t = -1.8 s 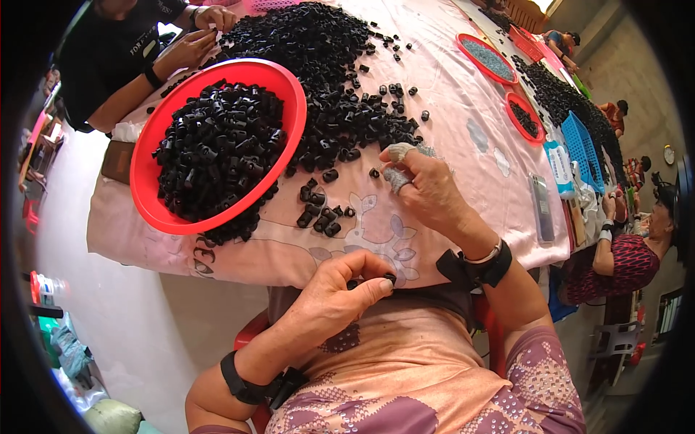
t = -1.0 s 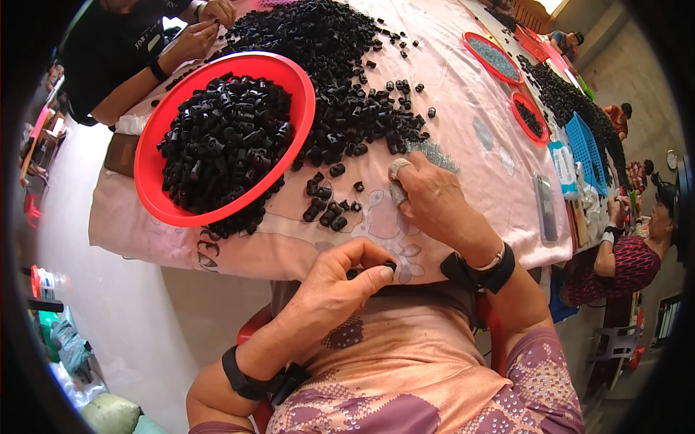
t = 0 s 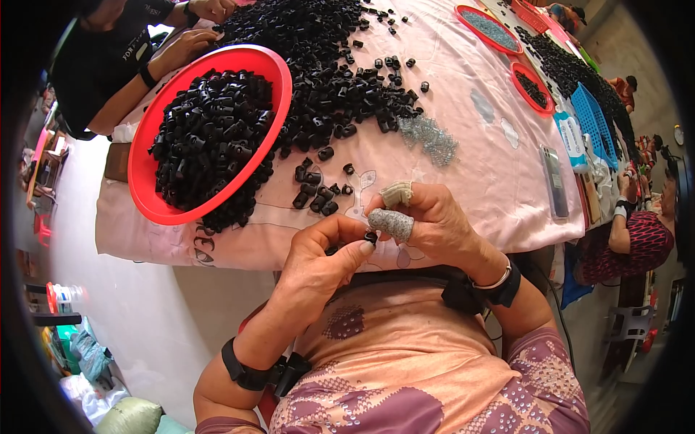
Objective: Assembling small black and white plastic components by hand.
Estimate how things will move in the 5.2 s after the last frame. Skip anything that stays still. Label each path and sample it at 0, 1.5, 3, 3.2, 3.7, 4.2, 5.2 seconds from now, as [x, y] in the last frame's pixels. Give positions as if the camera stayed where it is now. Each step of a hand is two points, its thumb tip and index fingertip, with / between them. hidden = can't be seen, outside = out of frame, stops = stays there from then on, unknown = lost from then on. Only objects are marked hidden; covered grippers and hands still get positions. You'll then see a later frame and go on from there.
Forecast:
small black plastic insert: [349, 169] [349, 169] [364, 182] [373, 189] [385, 194] [381, 204] [372, 229]
right hand: [378, 223]/[370, 216] [380, 200]/[373, 187] [388, 188]/[371, 172] [396, 197]/[382, 179] [403, 197]/[397, 179] [394, 206]/[379, 188] [384, 234]/[382, 218]

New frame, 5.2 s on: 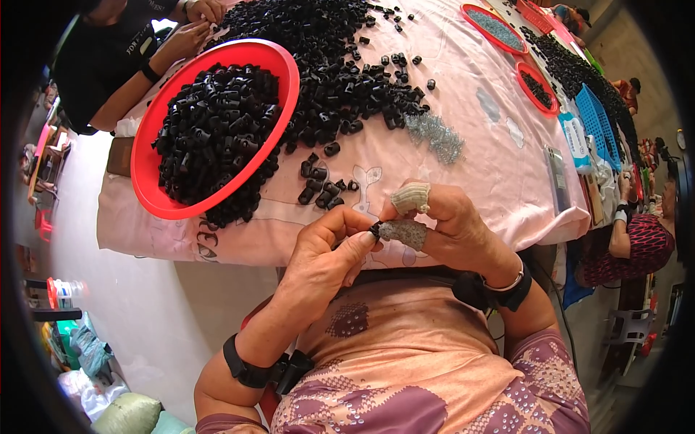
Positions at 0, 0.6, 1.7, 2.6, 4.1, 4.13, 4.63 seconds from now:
black plastic housing: [375, 232] [372, 231] [373, 229] [373, 240] [377, 246] stops
small black plastic insert: [378, 226] [374, 226] [374, 224] hidden [381, 236] stops
handful of black plastic parts: hidden hidden hidden [336, 246] hidden hidden [342, 271]
right hand: [390, 231]/[388, 214] [384, 237]/[384, 220] [376, 247]/[378, 208] [382, 260]/[390, 235] [377, 257]/[399, 238] [377, 257]/[399, 237] [375, 260]/[395, 232]

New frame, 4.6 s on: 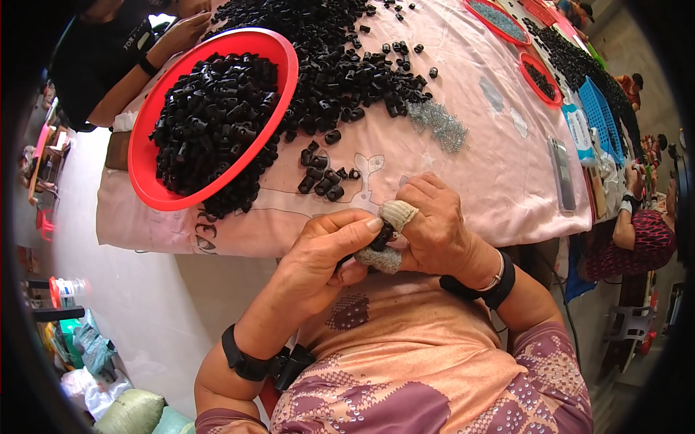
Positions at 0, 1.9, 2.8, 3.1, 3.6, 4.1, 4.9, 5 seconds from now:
black plastic housing: [336, 193] [336, 193] [336, 193] [336, 193] [335, 195] [388, 200] [374, 219] [373, 220]
handful of black plastic parts: [343, 261] [340, 242] hidden hidden [370, 300] [338, 260] stops
left hand: [375, 219]/[388, 231] [378, 232]/[382, 241] [365, 205]/[381, 231] [382, 230]/[386, 242] [411, 259]/[407, 293] [362, 216]/[376, 231] [365, 221]/[368, 217] [366, 222]/[368, 217]
right hand: [377, 251]/[397, 221] [381, 249]/[402, 227] [373, 249]/[391, 230] [392, 252]/[405, 230] [366, 197]/[341, 186] [401, 209]/[397, 190] [393, 224]/[386, 199] [394, 222]/[389, 198]

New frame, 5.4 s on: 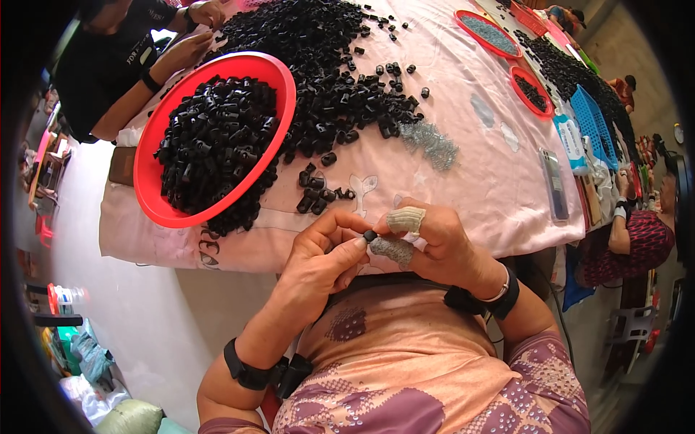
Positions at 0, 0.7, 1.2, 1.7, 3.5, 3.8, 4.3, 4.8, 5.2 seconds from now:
black plastic housing: [369, 235] [363, 241] [384, 263] [378, 258] [381, 255] [376, 250] [373, 243] stops
handful of black plastic parts: hidden hidden [352, 269] [344, 262] [346, 261] [342, 257] [338, 254] stops
left hand: [363, 237]/[370, 232] [359, 244]/[364, 229] [387, 265]/[389, 255] [379, 258]/[387, 254] [381, 258]/[388, 254] [375, 252]/[383, 249] [372, 247]/[377, 242] stops
right hand: [388, 246]/[377, 227] [384, 244]/[373, 224] [377, 207]/[365, 181] [424, 202]/[418, 187] [433, 209]/[427, 200] [407, 215]/[401, 200] [386, 236]/[382, 221] [386, 243]/[380, 228] [394, 246]/[374, 233]

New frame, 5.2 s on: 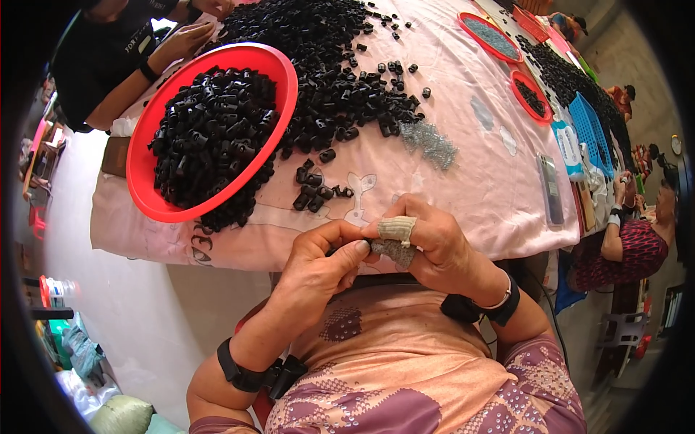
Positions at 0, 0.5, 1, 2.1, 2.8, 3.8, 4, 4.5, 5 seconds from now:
black plastic housing: [367, 244] [366, 240] [392, 267] [362, 237] [365, 238] [365, 241] [366, 244] [366, 247] [372, 244]
small black plastic insert: [349, 192] [349, 192] [349, 192] [380, 221] [369, 229] hidden hidden hidden hidden
handful of black plastic parts: [331, 252] [331, 251] [351, 271] hidden hidden hidden hidden hidden [331, 250]
left hand: [366, 243]/[376, 238] [366, 242]/[376, 238] [389, 264]/[395, 265] [358, 237]/[369, 231] [361, 239]/[367, 232] [363, 241]/[372, 232] [364, 242]/[372, 233] [362, 238]/[371, 235] [366, 242]/[373, 242]
right hand: [391, 246]/[372, 233] [381, 246]/[374, 229] [382, 205]/[369, 185] [391, 227]/[382, 214] [381, 238]/[373, 220] [380, 244]/[374, 227] [380, 245]/[375, 229] [379, 249]/[370, 228] [377, 262]/[384, 237]

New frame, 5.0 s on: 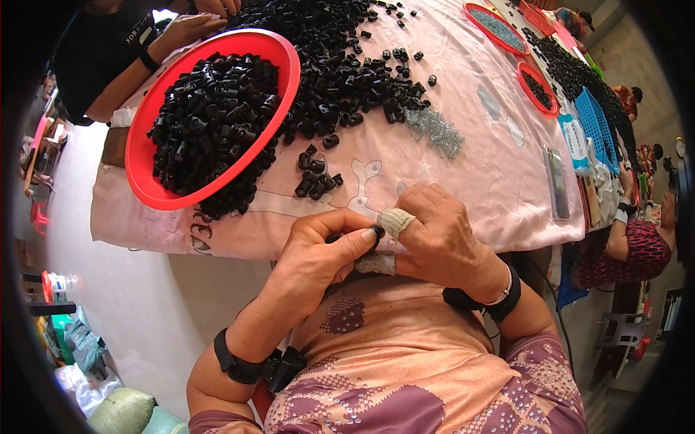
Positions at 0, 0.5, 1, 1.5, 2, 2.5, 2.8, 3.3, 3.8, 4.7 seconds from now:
black plastic housing: [377, 233] [377, 237] [379, 233] [381, 244] [379, 243] [379, 250] [380, 244] [378, 245] hidden hidden
handful of black plastic parts: [333, 239] [336, 241] [335, 240] [338, 243] [337, 242] [338, 245] [341, 269] hidden hidden [155, 131]
left hand: [371, 231]/[377, 230] [378, 238]/[379, 237] [371, 226]/[380, 232] [377, 236]/[379, 248] [373, 236]/[377, 247] [375, 239]/[376, 251] [372, 228]/[380, 247] [367, 219]/[372, 239] [373, 225]/[372, 240] [145, 68]/[174, 78]
right hand: [381, 252]/[389, 226] [387, 257]/[394, 235] [388, 246]/[407, 228] [377, 256]/[405, 237] [375, 256]/[402, 237] [373, 266]/[396, 248] [368, 265]/[391, 239] [368, 261]/[388, 235] [366, 268]/[377, 245] [371, 238]/[373, 230]

